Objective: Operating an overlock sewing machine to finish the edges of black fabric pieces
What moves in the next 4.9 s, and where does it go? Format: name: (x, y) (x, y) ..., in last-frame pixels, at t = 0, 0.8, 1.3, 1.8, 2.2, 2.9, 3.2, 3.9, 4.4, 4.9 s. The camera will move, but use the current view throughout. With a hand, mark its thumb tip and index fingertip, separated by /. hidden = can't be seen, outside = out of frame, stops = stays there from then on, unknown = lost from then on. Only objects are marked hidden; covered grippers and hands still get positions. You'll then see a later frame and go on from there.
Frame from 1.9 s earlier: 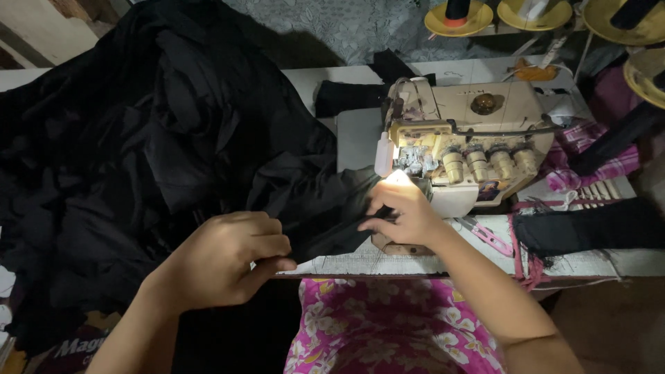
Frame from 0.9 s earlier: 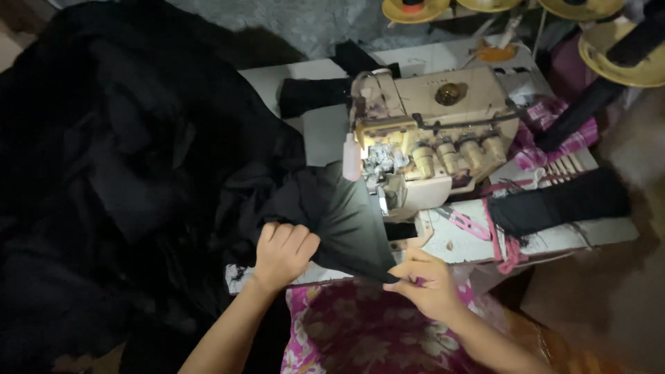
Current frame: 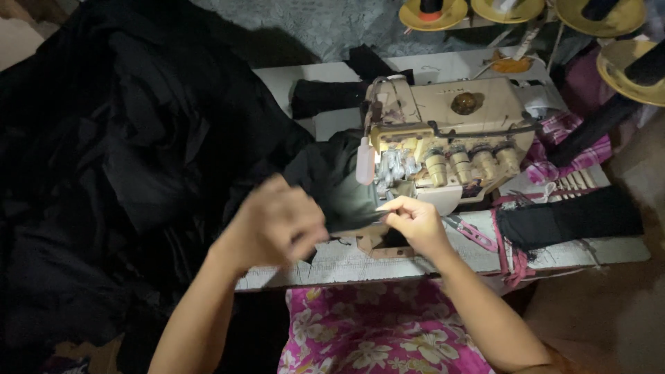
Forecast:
black fabric garment: (317, 187) (309, 208) (310, 201) (322, 173) (318, 182) (304, 188) (288, 173) (284, 189) stops
pink thread snips: (472, 234) (472, 234) (472, 234) (472, 234) (472, 234) (472, 234) (472, 234) (479, 228) (420, 223) (392, 211)
left hand: (331, 231)/(309, 235) (386, 298)/(362, 295) (347, 237)/(392, 217) (358, 235)/(347, 211) (384, 265)/(364, 265) (344, 234)/(385, 218) (338, 214)/(366, 205) (355, 213)/(351, 185) (349, 215)/(349, 208) (317, 232)/(327, 223)
right hand: (382, 220)/(380, 212) (389, 292)/(383, 284) (390, 304)/(404, 303) (377, 243)/(384, 240) (385, 224)/(378, 217) (390, 255)/(393, 252) (385, 210)/(385, 209) (482, 236)/(483, 234) (410, 234)/(419, 216) (387, 219)/(397, 204)

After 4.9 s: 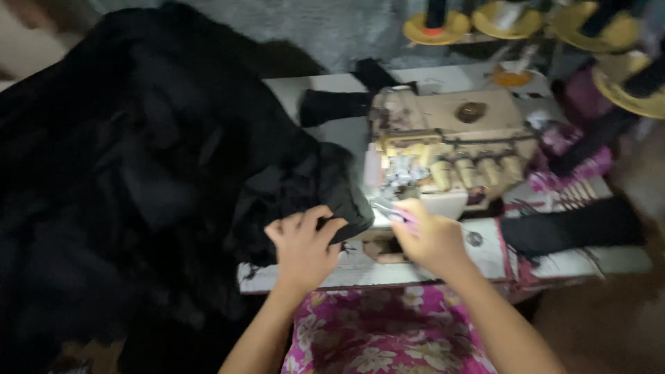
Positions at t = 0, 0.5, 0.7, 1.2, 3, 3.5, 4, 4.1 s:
black fabric garment: (296, 197) (188, 343) outside outside hidden hidden hidden hidden
black fabric garment: hidden hidden hidden hidden hidden hidden (258, 86) (277, 114)
pink thread snips: (400, 216) (467, 240) (468, 238) (475, 236) (487, 266) stops
right hand: (395, 224)/(405, 209) (471, 235)/(468, 230) (470, 234)/(472, 224) (473, 231)/(478, 221) (307, 265)/(300, 241) (151, 105)/(180, 37) outside (485, 28)/(465, 31)

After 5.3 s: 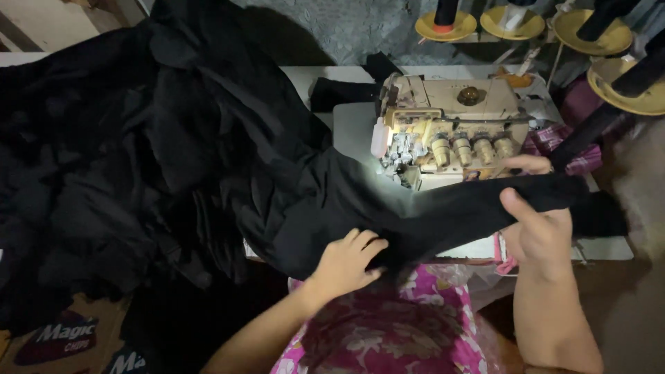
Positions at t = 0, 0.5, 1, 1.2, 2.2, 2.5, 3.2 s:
black fabric garment: (348, 213) (357, 212) (354, 211) (355, 207) (349, 206) (360, 231) (362, 226)
left hand: (379, 265)/(382, 243) (377, 249)/(378, 246) (368, 256)/(372, 240) (342, 244)/(346, 232) (331, 233)/(332, 230) (329, 198)/(331, 203) (383, 265)/(381, 258)
right hand: (504, 193)/(511, 165) (539, 200)/(555, 176) (541, 217)/(561, 199) (533, 223)/(546, 206) (543, 212)/(520, 198) (542, 204)/(516, 193) (527, 202)/(519, 179)

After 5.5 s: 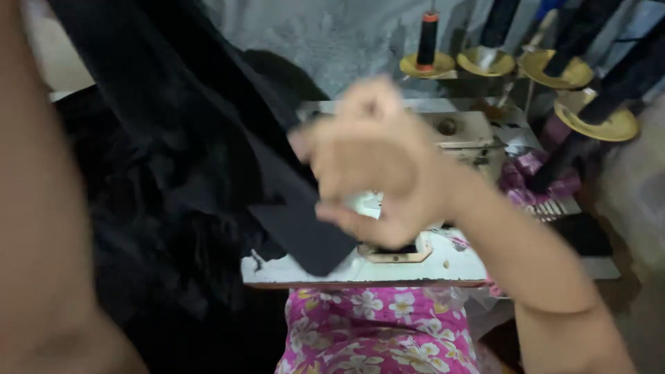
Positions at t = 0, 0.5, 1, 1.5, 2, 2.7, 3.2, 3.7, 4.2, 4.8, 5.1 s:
black fabric garment: (218, 135) (283, 241) (325, 247) (336, 243) (337, 227) (318, 218) stops
black fabric strip: hidden hidden hidden hidden (549, 226) (541, 229) (537, 231) (512, 254) (419, 265) (400, 284) (416, 294)
right hand: (322, 206)/(347, 206) (356, 278)/(358, 271) (391, 263)/(398, 268) (409, 259)/(415, 263) (489, 248)/(495, 231) (499, 245)/(496, 241) (509, 248)/(510, 237) (516, 248)/(514, 250) (432, 261)/(438, 264) (411, 281)/(389, 289) (462, 286)/(450, 294)

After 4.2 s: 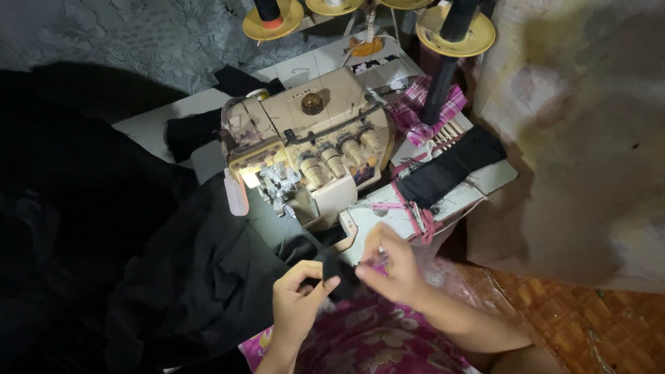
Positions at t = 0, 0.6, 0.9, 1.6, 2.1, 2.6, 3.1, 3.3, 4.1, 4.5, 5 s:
black fabric strip: (343, 276) (333, 302) (350, 311) (315, 320) (338, 313) (345, 285) (326, 274) (331, 291) (326, 273) (302, 275) (288, 277)
left hand: (336, 277)/(329, 283) (321, 283)/(316, 299) (301, 336)/(306, 353) (244, 344)/(247, 351) (262, 348)/(266, 338) (321, 294)/(324, 296) (302, 287)/(289, 270) (306, 292)/(306, 277) (312, 288)/(317, 280) (299, 282)/(290, 247) (287, 281)/(264, 241)
right hand: (354, 268)/(363, 263) (345, 284)/(328, 297) (395, 269)/(388, 278) (384, 296)/(387, 296) (424, 265)/(414, 272) (364, 259)/(369, 261) (362, 269)/(341, 257) (357, 262)/(347, 265) (341, 248)/(353, 253) (325, 307)/(347, 285) (308, 326)/(339, 321)

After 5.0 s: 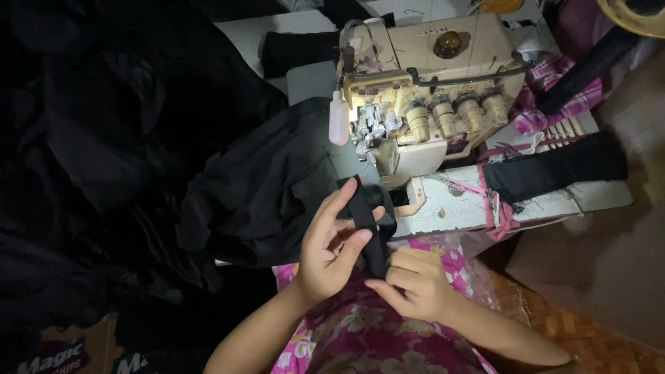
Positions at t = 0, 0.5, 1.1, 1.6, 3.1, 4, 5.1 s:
black fabric garment: (281, 187) (281, 187) (281, 187) (281, 187) (300, 198) (297, 199) (294, 188)
black fabric strip: (369, 229) (376, 226) (404, 253) (399, 239) (354, 182) (356, 183) (353, 173)
left hand: (365, 232)/(353, 185) (375, 245)/(375, 205) (391, 259)/(370, 257) (379, 230)/(369, 225) (336, 151)/(316, 158) (344, 159)/(333, 154) (333, 140)/(338, 122)
right hand: (366, 281)/(397, 288) (384, 238)/(382, 233) (425, 253)/(439, 253) (422, 237)/(439, 238) (369, 204)/(375, 207) (373, 207)/(376, 192) (372, 196)/(384, 189)

